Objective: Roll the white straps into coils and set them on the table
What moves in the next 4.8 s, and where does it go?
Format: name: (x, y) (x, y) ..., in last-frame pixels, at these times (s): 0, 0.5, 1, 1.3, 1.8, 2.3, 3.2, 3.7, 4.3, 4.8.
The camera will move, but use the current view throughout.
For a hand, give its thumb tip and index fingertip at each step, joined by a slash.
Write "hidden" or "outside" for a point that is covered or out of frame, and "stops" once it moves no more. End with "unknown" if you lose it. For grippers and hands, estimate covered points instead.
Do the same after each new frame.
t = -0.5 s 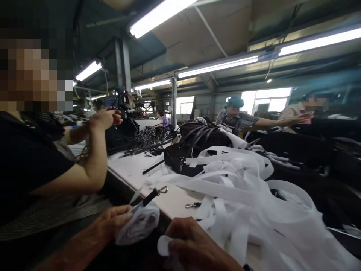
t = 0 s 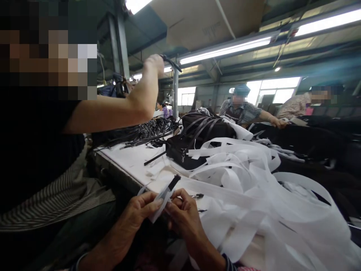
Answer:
coiled white-wrapped strap with metal clasp: (162, 203) (172, 194) (174, 183) (173, 189) (175, 187) (174, 192) (172, 192) stops
left hand: (164, 199)/(167, 204) (177, 194)/(176, 199) (177, 190)/(174, 192) (175, 202)/(176, 201) (177, 199)/(180, 196) (174, 186)/(175, 188) unknown
right hand: (165, 204)/(168, 203) (175, 198)/(176, 211) (182, 207)/(182, 199) (182, 210)/(177, 209) (181, 194)/(178, 195) (178, 185)/(181, 192) (178, 191)/(180, 196) (175, 187)/(180, 195) (178, 190)/(181, 195) (174, 187)/(179, 196)

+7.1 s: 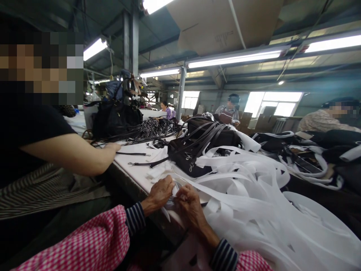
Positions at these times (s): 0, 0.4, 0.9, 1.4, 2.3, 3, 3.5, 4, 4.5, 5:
coiled white-wrapped strap with metal clasp: (172, 197) (173, 196) (172, 191) (174, 191) (171, 194) (178, 197) (180, 200) (180, 200) (180, 200) (186, 203)
short white wrapping strip: hidden hidden hidden hidden hidden hidden (161, 178) (163, 165) (157, 131) (217, 133)
left hand: (173, 183)/(171, 188) (174, 182)/(173, 187) (172, 205)/(176, 199) (178, 203)/(179, 208) (161, 202)/(168, 197) (173, 206)/(175, 200) (151, 171)/(150, 171) (151, 164)/(152, 165) (161, 143)/(163, 144) (190, 212)/(189, 201)
right hand: (178, 200)/(177, 201) (177, 195)/(180, 201) (179, 195)/(181, 200) (181, 194)/(183, 200) (178, 204)/(176, 203) (177, 200)/(175, 193) (164, 172)/(163, 174) (179, 168)/(178, 160) (170, 162)/(172, 147) (208, 136)/(206, 140)

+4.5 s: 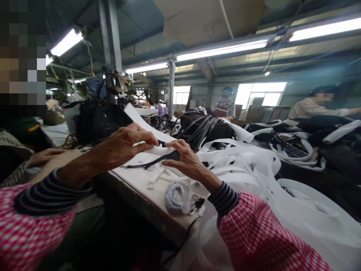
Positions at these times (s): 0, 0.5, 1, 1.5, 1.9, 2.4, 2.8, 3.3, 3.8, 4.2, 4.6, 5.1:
short white wrapping strip: (146, 129) (211, 127) (175, 179) (164, 182) (169, 183) (172, 182) (172, 181) (176, 178) (178, 182) (180, 188) (179, 192) (178, 189)
left hand: (152, 142)/(154, 144) (190, 210)/(187, 200) (161, 195)/(173, 185) (164, 181)/(162, 183) (173, 196)/(174, 192) (170, 199)/(178, 194) (170, 199)/(179, 195) (173, 200)/(184, 200) (172, 198)/(177, 204) (168, 197)/(176, 204) (173, 198)/(176, 204) (175, 196)/(173, 193)
right hand: (164, 162)/(165, 146) (202, 131)/(200, 135) (184, 183)/(183, 182) (180, 190)/(183, 191) (178, 196)/(177, 193) (182, 198)/(178, 193) (183, 199)/(177, 188) (182, 191)/(182, 185) (185, 187)/(190, 193) (188, 198)/(187, 199) (186, 198)/(185, 198) (183, 195)/(184, 194)

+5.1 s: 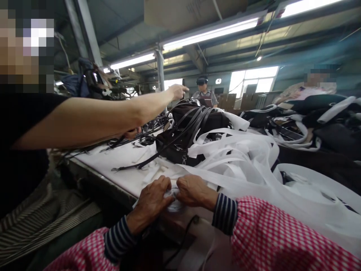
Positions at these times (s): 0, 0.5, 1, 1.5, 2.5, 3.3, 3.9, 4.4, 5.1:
short white wrapping strip: (174, 187) (176, 184) (176, 184) (177, 184) (176, 186) (177, 183) (175, 185) (172, 185) (169, 194)
left hand: (172, 194)/(170, 192) (170, 195)/(172, 194) (170, 197)/(174, 193) (171, 197)/(175, 194) (169, 201)/(177, 198) (165, 200)/(175, 198) (166, 200)/(176, 195) (169, 201)/(179, 199) (167, 201)/(167, 188)
right hand: (180, 192)/(181, 191) (178, 196)/(182, 186) (180, 193)/(185, 187) (179, 194)/(184, 188) (180, 193)/(182, 185) (179, 191)/(184, 185) (186, 189)/(184, 191) (180, 189)/(177, 190) (179, 190)/(174, 193)

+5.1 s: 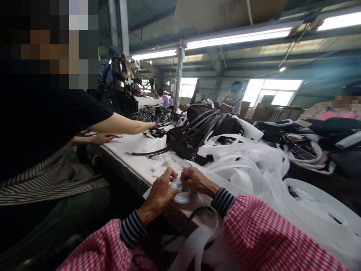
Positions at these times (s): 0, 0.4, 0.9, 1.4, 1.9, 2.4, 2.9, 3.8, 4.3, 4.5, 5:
short white wrapping strip: (177, 184) (175, 184) (178, 182) (184, 183) (182, 175) (186, 172) (184, 177) (185, 186) (180, 181) (179, 183) (177, 179)
left hand: (174, 189)/(176, 178) (174, 190)/(176, 181) (176, 187)/(182, 180) (179, 183)/(181, 186) (183, 187)/(180, 185) (183, 186)/(183, 183) (183, 188)/(181, 182) (175, 187)/(180, 191) (175, 191)/(182, 197) (175, 194)/(182, 199) (174, 197)/(180, 201)
right hand: (186, 182)/(180, 184) (186, 181)/(182, 185) (181, 181)/(180, 173) (202, 188)/(184, 185) (189, 185)/(194, 184) (191, 184)/(187, 179) (189, 186)/(188, 187) (189, 196)/(184, 181) (187, 189)/(180, 189) (186, 191)/(180, 191) (181, 188)/(182, 192)

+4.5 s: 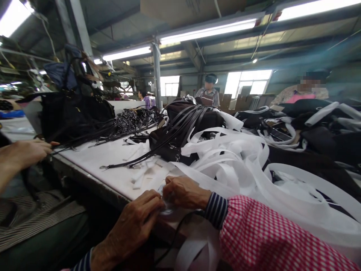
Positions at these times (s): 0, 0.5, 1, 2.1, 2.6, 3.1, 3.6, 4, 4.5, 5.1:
left hand: (157, 207)/(166, 211) (155, 211)/(164, 214) (157, 212)/(162, 213) (165, 217)/(169, 209) (167, 215)/(166, 211) (165, 215)/(168, 208) (167, 217)/(168, 210) (166, 215)/(168, 210) (165, 217)/(169, 208) (163, 217)/(167, 211)

